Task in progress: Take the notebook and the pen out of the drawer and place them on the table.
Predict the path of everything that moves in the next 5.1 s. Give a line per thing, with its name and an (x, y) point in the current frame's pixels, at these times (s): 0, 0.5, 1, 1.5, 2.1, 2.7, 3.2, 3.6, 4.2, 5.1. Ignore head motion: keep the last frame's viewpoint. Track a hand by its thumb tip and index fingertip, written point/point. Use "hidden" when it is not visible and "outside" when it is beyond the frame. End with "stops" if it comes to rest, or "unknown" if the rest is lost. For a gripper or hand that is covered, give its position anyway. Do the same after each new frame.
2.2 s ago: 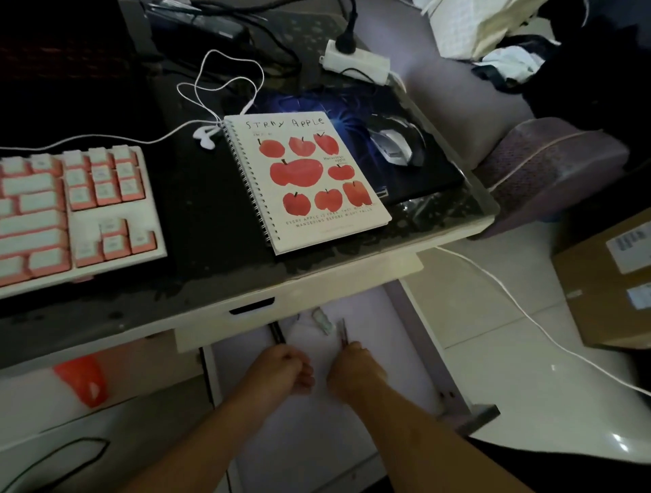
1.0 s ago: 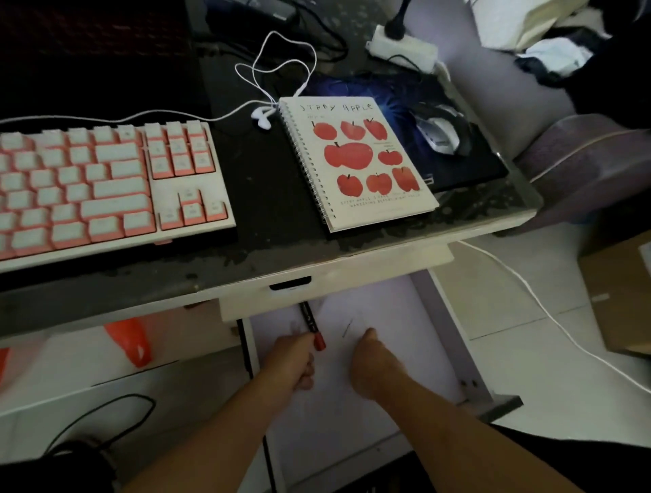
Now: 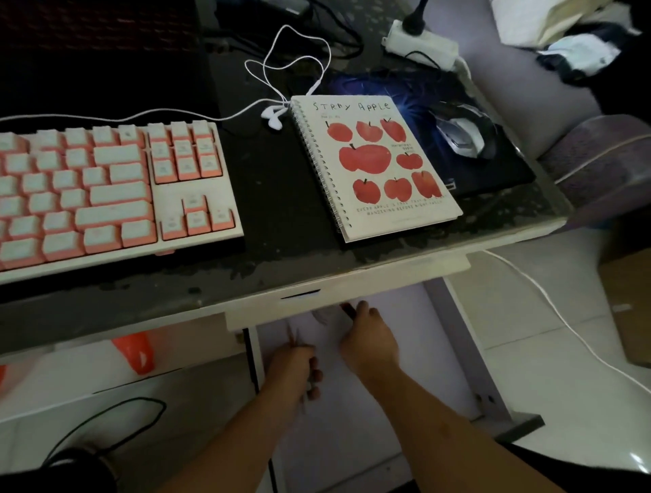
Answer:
drawer with dark front: (381, 396) (381, 396) (381, 396) (381, 396) (381, 396) (381, 396) (382, 401) (371, 367) (343, 309) (356, 311)
black marker with red cap: (352, 314) (365, 337) (354, 327) (480, 333) (394, 144) (393, 137) stops
pale pink pen: (298, 366) (298, 368) (299, 365) (407, 354) (369, 107) (373, 133) (377, 153) stops
clear gel pen: hidden hidden hidden (417, 356) hidden hidden (321, 145) stops
left hand: (313, 356)/(317, 364) (315, 362)/(318, 367) (317, 364)/(321, 373) (458, 313)/(472, 332) (433, 103)/(417, 127) (414, 172)/(432, 154) outside (339, 457)/(347, 436) (316, 342)/(326, 308) (355, 207)/(352, 195)
right hand: (348, 327)/(351, 311) (353, 341)/(372, 340) (344, 330)/(351, 341) (469, 352)/(454, 350) (406, 161)/(388, 137) (451, 194)/(441, 206) outside (390, 442)/(380, 414) (338, 354)/(339, 307) (450, 201)/(424, 194)

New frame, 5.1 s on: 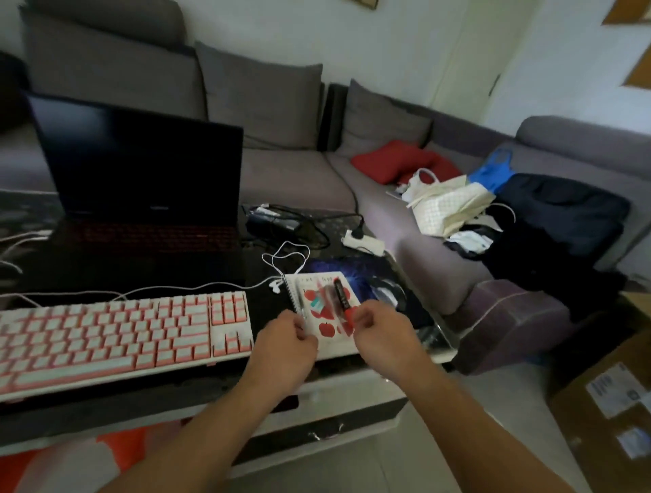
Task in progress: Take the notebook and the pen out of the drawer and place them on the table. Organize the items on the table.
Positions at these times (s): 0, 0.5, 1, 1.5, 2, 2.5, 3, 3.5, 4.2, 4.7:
spiral notebook with apple cover: (325, 313) (327, 312) (312, 301) (24, 297) outside outside outside stops
black marker with red cap: (343, 299) (344, 286) (330, 271) (94, 248) outside outside outside outside stops
white and teal eraser: (316, 304) (317, 296) (292, 285) outside outside outside hidden hidden outside outside
pale pink pen: (332, 308) (330, 305) (314, 297) (3, 285) outside outside outside outside outside outside
clear gel pen: (299, 300) (290, 290) (279, 277) outside hidden hidden hidden hidden outside outside
clear plastic protractor: hidden hidden (315, 277) hidden hidden hidden outside outside outside outside
left hand: (315, 336)/(313, 330) (330, 301)/(300, 303) (300, 299)/(302, 289) outside outside outside outside outside outside outside
right hand: (360, 333)/(348, 330) (331, 281)/(362, 294) (312, 276)/(336, 280) (41, 250)/(102, 258) outside outside outside outside outside outside

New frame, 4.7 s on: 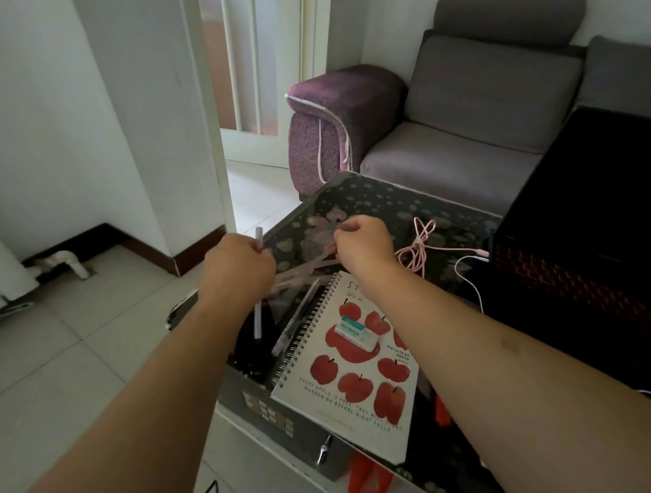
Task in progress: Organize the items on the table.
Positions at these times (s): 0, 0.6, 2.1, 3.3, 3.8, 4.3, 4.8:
black marker with red cap: (440, 405) (440, 405) (440, 405) (440, 405) (462, 355) (409, 289) (398, 278)
white and teal eraser: (357, 333) (357, 333) (356, 333) (446, 324) (483, 322) (459, 345) (437, 366)
pale pink pen: (258, 283) (301, 239) hidden (420, 350) stops
clear gel pen: (296, 317) (296, 317) (300, 323) (357, 326) (348, 342) stops
clear plastic ruler: (290, 278) hidden hidden hidden hidden (276, 287) (276, 287)
left hand: (266, 250)/(269, 260) (314, 234)/(317, 242) (298, 323)/(296, 310) (361, 339)/(345, 324) (479, 375)/(446, 370) (397, 299)/(380, 298) (378, 260)/(387, 245)
right hand: (338, 231)/(333, 225) (316, 261)/(311, 254) (368, 349)/(378, 336) (443, 335)/(448, 323) (473, 329)/(491, 325) (437, 354)/(446, 354) (418, 293)/(413, 273)

